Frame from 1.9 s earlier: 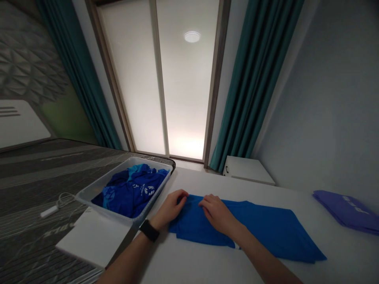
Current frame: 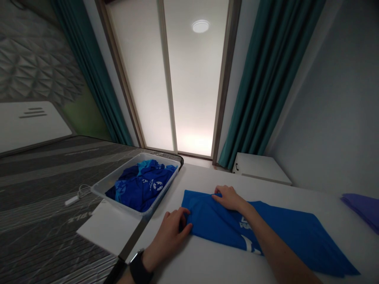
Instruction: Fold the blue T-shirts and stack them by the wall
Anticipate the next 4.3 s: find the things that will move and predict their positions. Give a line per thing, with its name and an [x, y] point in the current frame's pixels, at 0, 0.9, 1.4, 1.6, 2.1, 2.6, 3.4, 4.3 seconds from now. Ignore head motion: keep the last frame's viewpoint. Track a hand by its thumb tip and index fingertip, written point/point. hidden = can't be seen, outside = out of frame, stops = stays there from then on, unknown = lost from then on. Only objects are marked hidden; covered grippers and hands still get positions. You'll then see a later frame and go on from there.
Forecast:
left hand: [191, 223]/[191, 216] [192, 200]/[194, 196] [191, 199]/[194, 197] [190, 199]/[193, 197] [182, 222]/[184, 220] [181, 228]/[182, 223] [181, 230]/[188, 224] [181, 222]/[186, 224]
right hand: [213, 195]/[215, 195] [216, 193]/[216, 194] [216, 192]/[213, 193] [217, 192]/[215, 192] [187, 217]/[184, 213] [190, 228]/[186, 227] [201, 201]/[193, 200] [217, 193]/[214, 192]

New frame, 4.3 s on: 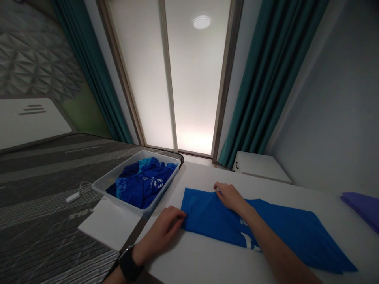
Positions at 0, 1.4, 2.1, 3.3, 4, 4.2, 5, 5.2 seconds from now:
left hand: [181, 219]/[187, 221] [189, 197]/[191, 196] [191, 198]/[193, 196] [194, 196]/[194, 197] stops
right hand: [218, 191]/[214, 190] [217, 192]/[214, 193] [254, 195]/[248, 194] [283, 210]/[283, 213] [288, 213]/[288, 216] [292, 215]/[288, 212] [303, 230]/[303, 234] [307, 232]/[303, 232]

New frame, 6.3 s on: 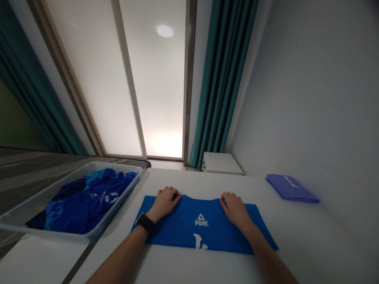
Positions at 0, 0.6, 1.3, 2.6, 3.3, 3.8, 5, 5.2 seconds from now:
left hand: [179, 196]/[178, 198] [177, 195]/[180, 195] [176, 194]/[179, 196] [193, 213]/[195, 197] [148, 221]/[154, 205] [146, 209]/[151, 204] [150, 206]/[153, 206] [150, 207]/[152, 205]
right hand: [222, 200]/[222, 203] [222, 200]/[218, 198] [223, 198]/[218, 198] [203, 215]/[204, 200] [203, 217]/[204, 201] [203, 217]/[204, 201] [178, 194]/[178, 197] [178, 194]/[177, 195]

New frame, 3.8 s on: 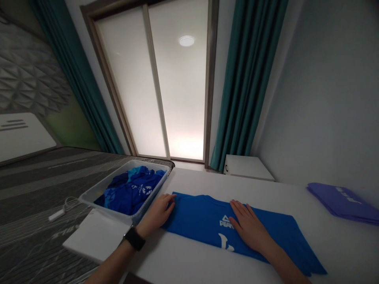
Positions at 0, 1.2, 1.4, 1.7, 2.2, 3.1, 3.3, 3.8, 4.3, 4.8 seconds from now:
left hand: [175, 203]/[179, 198] [178, 200]/[180, 201] [178, 201]/[180, 200] [185, 216]/[190, 201] [188, 223]/[190, 202] [187, 221]/[189, 202] [196, 224]/[199, 203] [258, 224]/[264, 217] [277, 221]/[277, 218] [275, 216]/[272, 215]
right hand: [228, 218]/[229, 203] [202, 193]/[202, 196] [203, 193]/[201, 194] [202, 194]/[199, 193] [202, 194]/[199, 190] [210, 208]/[210, 195] [227, 212]/[227, 198] [277, 216]/[267, 211] [310, 241]/[302, 233] [312, 252]/[296, 239]

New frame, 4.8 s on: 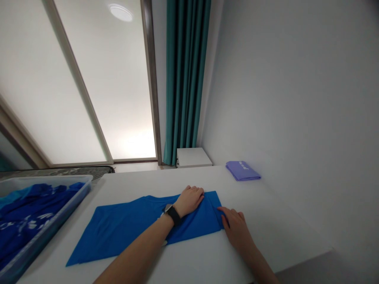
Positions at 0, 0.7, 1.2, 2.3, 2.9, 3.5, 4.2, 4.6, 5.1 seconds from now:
left hand: [203, 197]/[202, 197] [202, 195]/[201, 195] [194, 188]/[191, 189] [133, 205]/[137, 199] [126, 206]/[131, 202] [123, 208]/[130, 206] [124, 204]/[120, 210] [131, 206]/[134, 203] [143, 205]/[143, 209]
right hand: [224, 214]/[217, 209] [208, 222]/[202, 209] [208, 226]/[203, 211] [192, 196]/[192, 191] [196, 197]/[192, 193] [195, 201]/[192, 198] [195, 195]/[194, 195] [186, 199]/[185, 201] [178, 200]/[180, 206]

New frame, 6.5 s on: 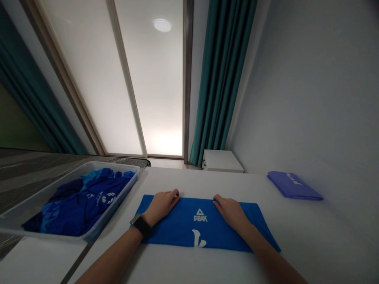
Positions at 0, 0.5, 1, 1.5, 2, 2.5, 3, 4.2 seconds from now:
blue T-shirt with white PEAK logo: [200, 220] [202, 222] [200, 220] [200, 220] [203, 218] [203, 216] [203, 213] [207, 212]
left hand: [180, 197]/[178, 196] [201, 221]/[205, 205] [189, 221]/[191, 201] [178, 216]/[184, 199] [193, 238]/[208, 216] [188, 246]/[205, 221] [199, 243]/[207, 216] [212, 253]/[215, 223]
right hand: [215, 202]/[215, 202] [205, 216]/[204, 201] [206, 217]/[210, 198] [214, 217]/[220, 202] [220, 214]/[226, 199] [220, 212]/[224, 196] [215, 200]/[214, 186] [203, 188]/[208, 178]

